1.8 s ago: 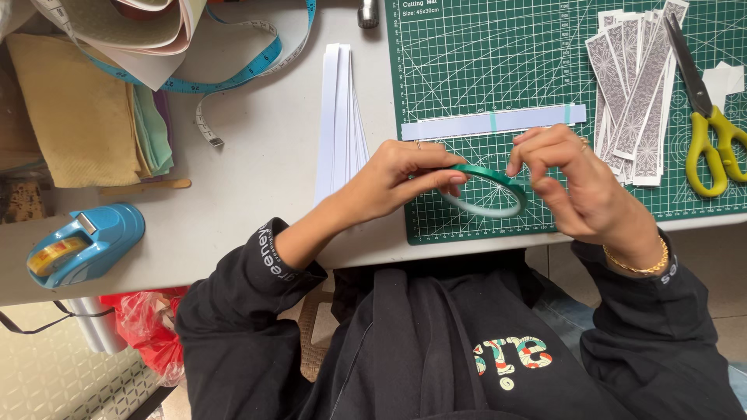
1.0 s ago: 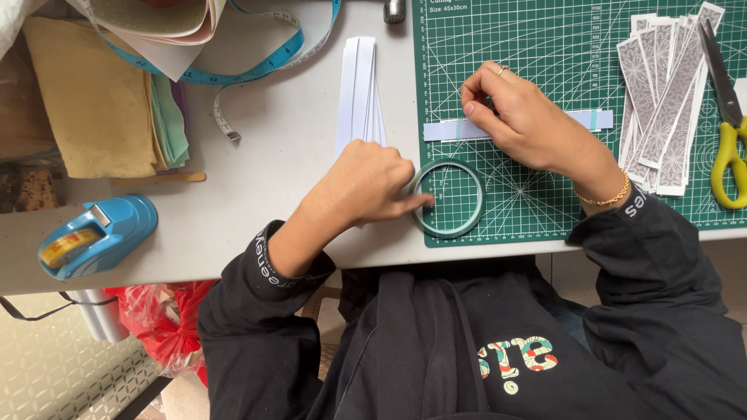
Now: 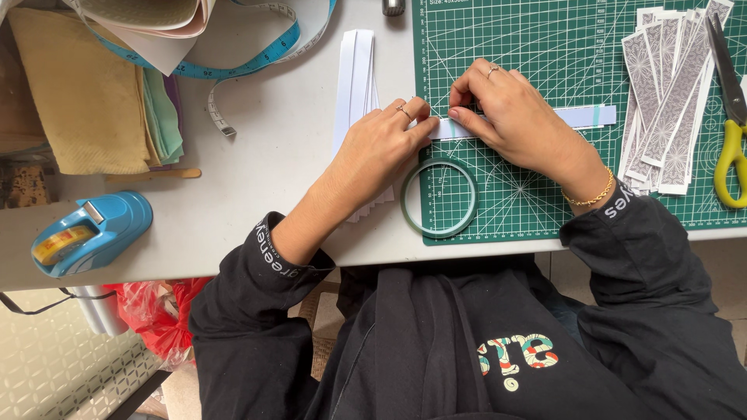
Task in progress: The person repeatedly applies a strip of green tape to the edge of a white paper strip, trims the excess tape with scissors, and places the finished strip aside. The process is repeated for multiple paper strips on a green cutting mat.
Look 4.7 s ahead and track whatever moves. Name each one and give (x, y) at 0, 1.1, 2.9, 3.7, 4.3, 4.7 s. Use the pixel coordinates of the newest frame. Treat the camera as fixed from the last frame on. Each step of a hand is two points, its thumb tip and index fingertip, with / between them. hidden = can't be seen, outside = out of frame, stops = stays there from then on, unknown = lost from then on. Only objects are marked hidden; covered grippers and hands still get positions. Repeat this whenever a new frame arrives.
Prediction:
yellow-handled scissors: (735, 119) (735, 119) (735, 119) (716, 155) (575, 171) (551, 178)
left hand: (426, 141)/(433, 121) (441, 141)/(438, 126) (436, 134)/(431, 122) (437, 125)/(447, 98) (447, 112)/(454, 96) (450, 116)/(452, 90)

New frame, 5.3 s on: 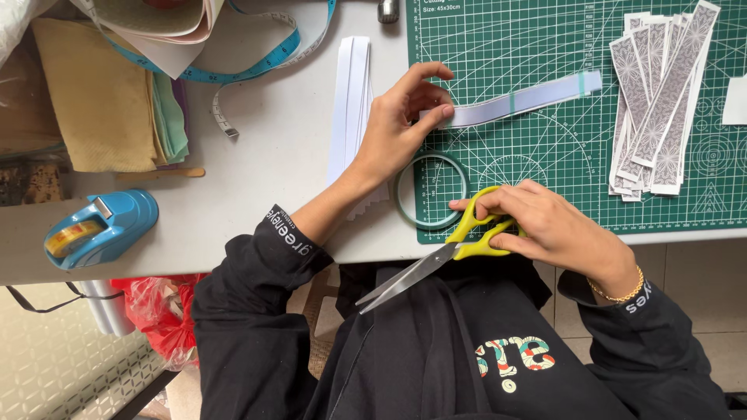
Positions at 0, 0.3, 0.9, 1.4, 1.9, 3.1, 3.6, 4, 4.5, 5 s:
white paper strip with green tape bands: (511, 103) (521, 116) (523, 113) (518, 102) (497, 88) (485, 87) (479, 90) (478, 89) (479, 75) (474, 67)
yellow-handled scissors: (451, 249) (478, 253) (563, 158) (558, 158) (735, 89) (731, 110) stops
left hand: (450, 110)/(450, 77) (460, 108)/(465, 76) (461, 109)/(464, 79) (456, 104)/(458, 75) (432, 109)/(439, 74) (422, 103)/(429, 70) (418, 99)/(422, 71) (422, 96)/(415, 76) (400, 85)/(405, 76) (403, 86)/(405, 62)
right hand: (494, 243)/(485, 211) (514, 244)/(504, 214) (611, 188)/(616, 170) (610, 181)/(605, 157) (704, 138)/(705, 132) (489, 81)/(497, 80) (480, 97)/(492, 86) (482, 99)/(493, 90) (530, 78)/(542, 60) (561, 45)/(550, 46)

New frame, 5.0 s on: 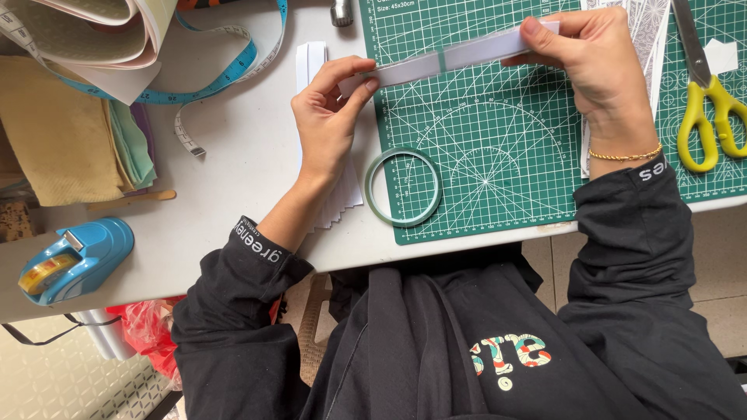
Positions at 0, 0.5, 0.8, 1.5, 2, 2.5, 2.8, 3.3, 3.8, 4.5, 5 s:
white paper strip with green tape bands: (444, 60) (443, 60) (436, 55) (449, 45) (441, 52) (437, 55) (435, 55) (444, 58) (442, 55) (454, 59) (452, 74)
left hand: (374, 85)/(373, 62) (374, 86)/(372, 62) (371, 84)/(365, 56) (383, 82)/(355, 13) (374, 78)/(369, 45) (366, 77)/(361, 54) (364, 76)/(357, 62) (369, 77)/(368, 54) (370, 75)/(372, 66) (380, 77)/(380, 64) (387, 81)/(388, 67)
right hand: (528, 29)/(518, 31) (537, 14)/(524, 26) (533, 32)/(519, 20) (527, 31)/(548, 20) (535, 37)/(530, 14) (529, 34)/(525, 23) (530, 38)/(521, 30) (539, 34)/(531, 33) (534, 34)/(530, 32) (511, 52)/(515, 34) (465, 84)/(460, 58)

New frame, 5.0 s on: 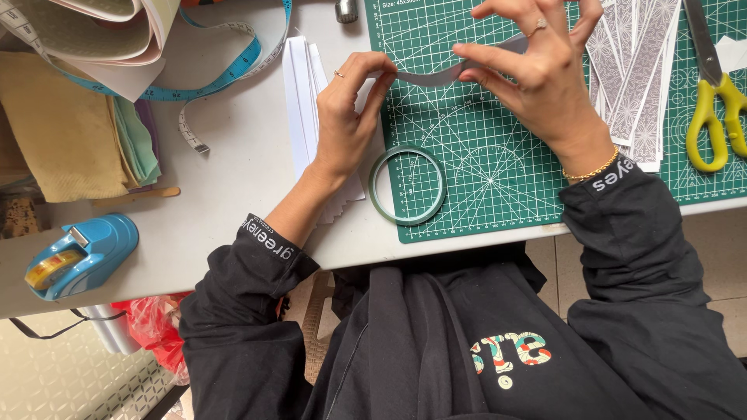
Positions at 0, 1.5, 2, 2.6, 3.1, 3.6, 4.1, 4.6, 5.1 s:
white paper strip with green tape bands: (458, 71) (431, 42) (430, 42) (445, 51) (454, 55) (458, 69) (457, 74) (460, 77) (457, 85)
left hand: (392, 78)/(394, 63) (346, 58)/(332, 12) (346, 58)/(331, 12) (362, 65)/(363, 33) (381, 81)/(378, 69) (394, 88)/(397, 78) stops
right hand: (471, 81)/(466, 55) (515, 79)/(515, 40) (520, 66)/(521, 37) (541, 45)/(549, 33) (545, 34)/(545, 24) (493, 79)/(496, 52) (468, 81)/(471, 59) (475, 78)/(475, 74) (467, 90)/(475, 89)

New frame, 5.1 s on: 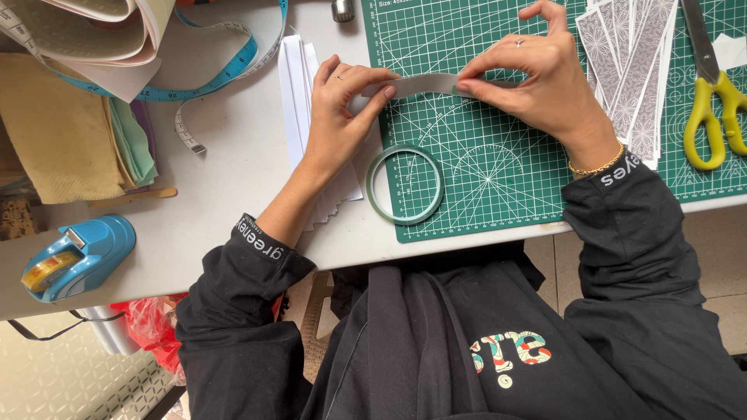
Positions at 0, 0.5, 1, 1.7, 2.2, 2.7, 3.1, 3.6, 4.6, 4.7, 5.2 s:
white paper strip with green tape bands: (454, 84) (457, 86) (458, 84) (458, 83) (462, 74) (462, 79) (463, 77) (452, 77) (439, 58) (439, 58) (435, 48)
left hand: (393, 92)/(398, 81) (391, 91)/(396, 76) (387, 100)/(400, 88) (399, 115)/(400, 110) (395, 94)/(397, 85) (386, 120)/(409, 93) (392, 118)/(409, 104) (385, 102)/(399, 71) (365, 80)/(365, 52) (364, 81)/(366, 53) (357, 72)/(357, 44)
right hand: (464, 89)/(473, 88) (472, 86)/(476, 74) (475, 82)/(480, 63) (476, 77)/(484, 49) (480, 75)/(487, 68) (526, 47)/(501, 58) (589, 49)/(550, 57) (497, 81)/(494, 65) (522, 40)/(522, 32) (522, 38)/(523, 36) (519, 41)/(526, 15)

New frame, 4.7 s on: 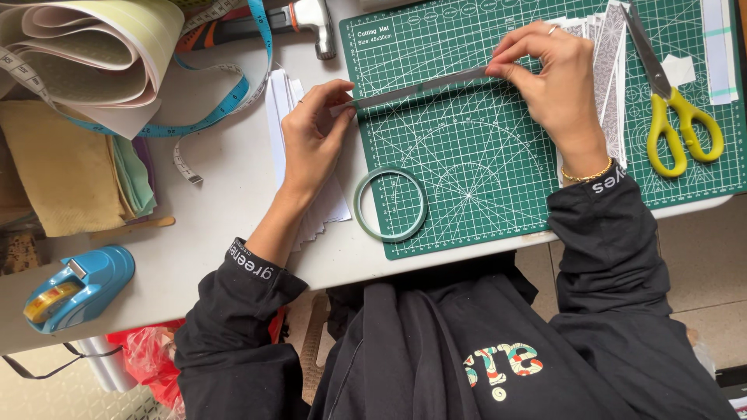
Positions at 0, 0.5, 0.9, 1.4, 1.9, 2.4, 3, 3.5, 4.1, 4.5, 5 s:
white paper strip with green tape bands: (420, 86) (416, 77) (419, 75) (425, 64) (423, 57) (413, 61) (412, 65) (411, 57) stops
left hand: (352, 110)/(352, 85) (345, 102)/(343, 77) (345, 105)/(329, 60) (372, 118)/(365, 83) (373, 112)/(365, 69) (463, 49)/(462, 22) (482, 54)/(478, 45) (479, 56)/(478, 40) (478, 52)/(473, 41) (478, 50)/(470, 40) (481, 60)/(478, 47)
right hand: (496, 65)/(496, 63) (493, 68)/(498, 45) (497, 59)/(504, 27) (502, 75)/(500, 61) (501, 49)/(503, 13) (491, 51)/(498, 22) (496, 51)/(515, 15) (499, 57)/(505, 47) (497, 48)/(494, 44) (490, 52)/(498, 41) (498, 64)/(500, 57)

